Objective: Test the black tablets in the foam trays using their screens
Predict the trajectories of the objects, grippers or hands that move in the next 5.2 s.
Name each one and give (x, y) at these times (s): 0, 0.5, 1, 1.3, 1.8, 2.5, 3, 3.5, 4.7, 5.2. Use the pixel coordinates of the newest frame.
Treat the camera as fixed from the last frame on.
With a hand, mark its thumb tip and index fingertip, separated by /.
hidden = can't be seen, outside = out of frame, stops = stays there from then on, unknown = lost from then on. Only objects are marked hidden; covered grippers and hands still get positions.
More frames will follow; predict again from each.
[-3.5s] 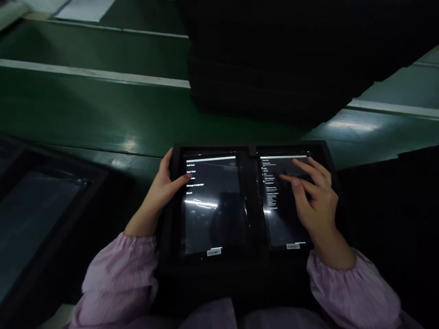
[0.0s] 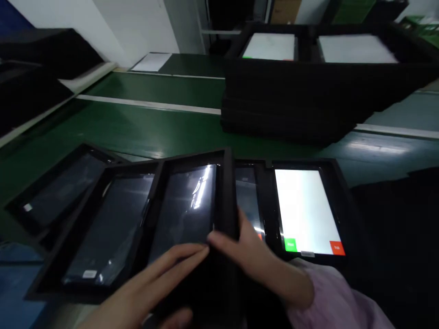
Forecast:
black foam tray: (147, 228) (244, 231) (278, 216) (278, 210) stops
black tablet: (112, 227) (200, 226) (240, 212) (245, 205) stops
black tablet: (185, 218) (301, 233) (314, 219) (318, 213) stops

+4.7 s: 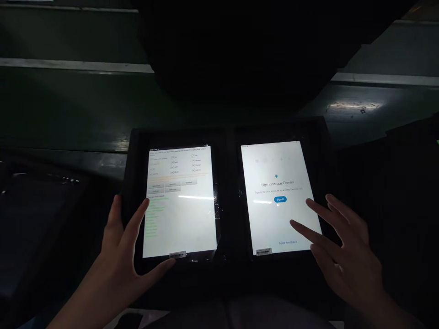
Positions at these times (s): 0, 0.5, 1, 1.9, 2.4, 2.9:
right hand: (308, 234)/(287, 223) (303, 248)/(288, 252) (308, 241)/(287, 241) (298, 230)/(285, 214) (295, 230)/(284, 213) (296, 230)/(291, 208)

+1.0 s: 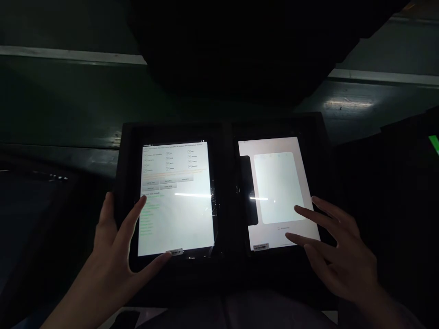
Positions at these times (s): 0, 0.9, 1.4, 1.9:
right hand: (305, 235)/(284, 236) (295, 225)/(282, 210) (292, 225)/(281, 209) (293, 225)/(288, 203)

